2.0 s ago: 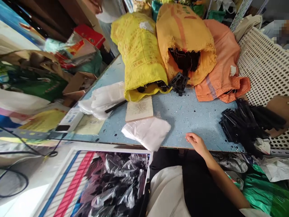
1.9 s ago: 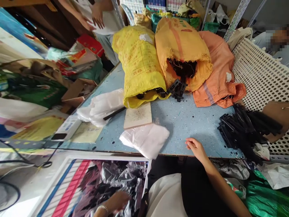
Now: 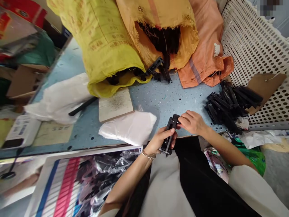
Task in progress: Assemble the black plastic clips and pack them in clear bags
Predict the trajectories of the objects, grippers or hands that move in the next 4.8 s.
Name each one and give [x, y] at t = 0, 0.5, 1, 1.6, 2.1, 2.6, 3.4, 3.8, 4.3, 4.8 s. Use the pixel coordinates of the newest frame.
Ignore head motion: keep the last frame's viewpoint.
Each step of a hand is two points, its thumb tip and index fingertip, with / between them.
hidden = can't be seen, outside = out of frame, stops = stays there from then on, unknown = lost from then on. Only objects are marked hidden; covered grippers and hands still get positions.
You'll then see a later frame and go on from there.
black plastic clip: [170, 135] [166, 125] [171, 121] [172, 116] stops
black plastic clip: hidden hidden [162, 68] [161, 98] [167, 114] [158, 114] [165, 117] stops
black plastic clip: [154, 66] [154, 66] [154, 66] [154, 66] [154, 66] [154, 66] [165, 117] [162, 119] [161, 122] [167, 122]
left hand: [176, 128]/[178, 130] [171, 115]/[175, 117] [172, 117]/[168, 109] [160, 92]/[169, 94] [172, 107]/[175, 112] [163, 110]/[157, 108] [164, 108]/[169, 109] [161, 110]/[164, 111] [158, 116]/[159, 111] [165, 120]/[165, 112]
right hand: [175, 124]/[179, 123] [167, 145]/[172, 141] [167, 81]/[169, 78] [176, 108]/[174, 115] [172, 101]/[175, 103] [165, 125]/[170, 126] [176, 110]/[175, 113] [167, 119]/[171, 123] [165, 104]/[165, 106] [164, 81]/[164, 83]

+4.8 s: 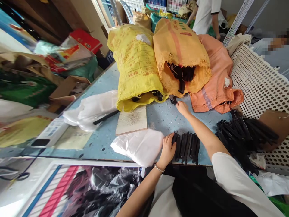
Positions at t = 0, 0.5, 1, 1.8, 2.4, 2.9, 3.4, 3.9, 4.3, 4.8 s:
black plastic clip: [176, 146] [184, 147] stops
black plastic clip: [173, 99] [173, 137] [177, 155] [173, 147] [179, 144] stops
black plastic clip: hidden [165, 100] [165, 100] [165, 100] [161, 93] [181, 145] [177, 157] [175, 156] [171, 153] [159, 181]
left hand: [173, 143]/[175, 134] [170, 129]/[178, 128] [180, 142]/[183, 149] [169, 139]/[169, 135] [171, 96]/[167, 94] [181, 156]/[180, 142] [179, 155]/[179, 151] [177, 153]/[177, 153] [172, 144]/[176, 145] [166, 164]/[172, 182]
right hand: [177, 104]/[177, 106] [187, 140]/[187, 146] [180, 138]/[186, 136] [189, 142]/[189, 134] [199, 141]/[197, 136] [182, 140]/[179, 131] [183, 138]/[185, 148] [181, 143]/[185, 149] [169, 175]/[175, 168] [176, 173]/[171, 167]

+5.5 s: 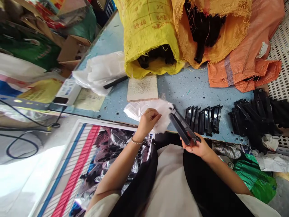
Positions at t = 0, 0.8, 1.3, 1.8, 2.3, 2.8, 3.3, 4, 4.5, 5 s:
black plastic clip: [191, 118] [191, 118] [191, 118] [187, 119] [192, 122] [177, 129] [175, 128] [176, 128] [138, 137] hidden
black plastic clip: [183, 126] [171, 116] [143, 137] hidden hidden hidden hidden hidden hidden hidden
clear plastic bag: [161, 116] [170, 112] [143, 136] hidden hidden hidden hidden hidden hidden hidden
clear plastic bag: hidden hidden hidden hidden [160, 115] [160, 114] [161, 115] [163, 116] [137, 136] hidden
left hand: [159, 115]/[158, 117] [162, 134]/[173, 125] [142, 159]/[151, 148] [125, 147]/[124, 149] [162, 117]/[162, 119] [158, 119]/[160, 119] [157, 119]/[160, 120] [160, 127]/[168, 116] [144, 157]/[149, 148] [127, 143]/[126, 146]
right hand: [187, 133]/[183, 139] [176, 124]/[176, 127] [171, 139]/[166, 138] [195, 114]/[191, 110] [194, 132]/[195, 134] [180, 136]/[178, 137] [180, 136]/[176, 139] [178, 133]/[173, 137] [184, 132]/[178, 127] [199, 130]/[201, 122]

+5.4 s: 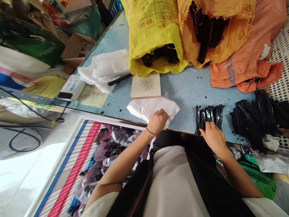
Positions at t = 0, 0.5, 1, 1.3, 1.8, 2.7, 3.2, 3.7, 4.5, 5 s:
black plastic clip: [210, 115] [210, 115] [210, 115] [210, 115] [210, 111] [195, 117] [191, 120] [190, 122] [179, 118] hidden
black plastic clip: [200, 119] [189, 121] [181, 119] [174, 120] [127, 159] hidden hidden hidden hidden hidden
clear plastic bag: hidden [165, 112] [169, 111] [172, 117] [127, 159] hidden hidden hidden hidden hidden
clear plastic bag: hidden hidden hidden hidden hidden [165, 111] [166, 113] [166, 112] [176, 115] hidden
left hand: [168, 116]/[167, 118] [161, 113]/[167, 112] [160, 124]/[168, 114] [173, 137]/[183, 128] [135, 158]/[139, 150] [167, 114]/[167, 116] [165, 114]/[166, 109] [164, 114]/[166, 110] [176, 137]/[186, 128] unknown
right hand: [202, 128]/[206, 126] [193, 130]/[190, 126] [184, 132]/[180, 128] [179, 130]/[179, 129] [203, 116]/[205, 110] [199, 123]/[199, 122] [192, 130]/[190, 131] [194, 130]/[192, 130] [180, 126]/[181, 128] [214, 114]/[217, 110]

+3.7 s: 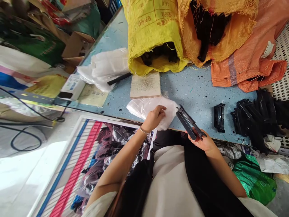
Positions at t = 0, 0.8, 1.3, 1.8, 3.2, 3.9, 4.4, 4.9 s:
black plastic clip: [219, 118] [219, 118] [223, 116] [203, 118] [175, 117] hidden hidden hidden
black plastic clip: [189, 123] [178, 119] hidden hidden hidden hidden hidden hidden
clear plastic bag: [166, 112] [176, 115] hidden hidden hidden hidden hidden hidden
left hand: [164, 114]/[166, 110] [175, 137]/[186, 129] unknown
right hand: [194, 130]/[191, 130] [180, 126]/[180, 128] [215, 114]/[217, 110] [206, 121]/[202, 119] [177, 126]/[177, 128] [197, 126]/[195, 123] [202, 116]/[200, 113] [248, 2]/outside

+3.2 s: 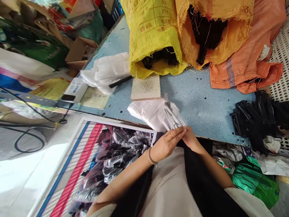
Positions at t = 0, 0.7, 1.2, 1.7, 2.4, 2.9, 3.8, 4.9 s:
light orange woven sack: [214, 28] [214, 28] [214, 28] [214, 28] outside outside outside outside
right hand: [177, 127]/[177, 129] [197, 127]/[195, 124] [202, 117]/[199, 114] [243, 10]/outside [243, 26]/[242, 27] [245, 28]/[243, 28] [224, 61]/[224, 59] [209, 64]/[206, 64]

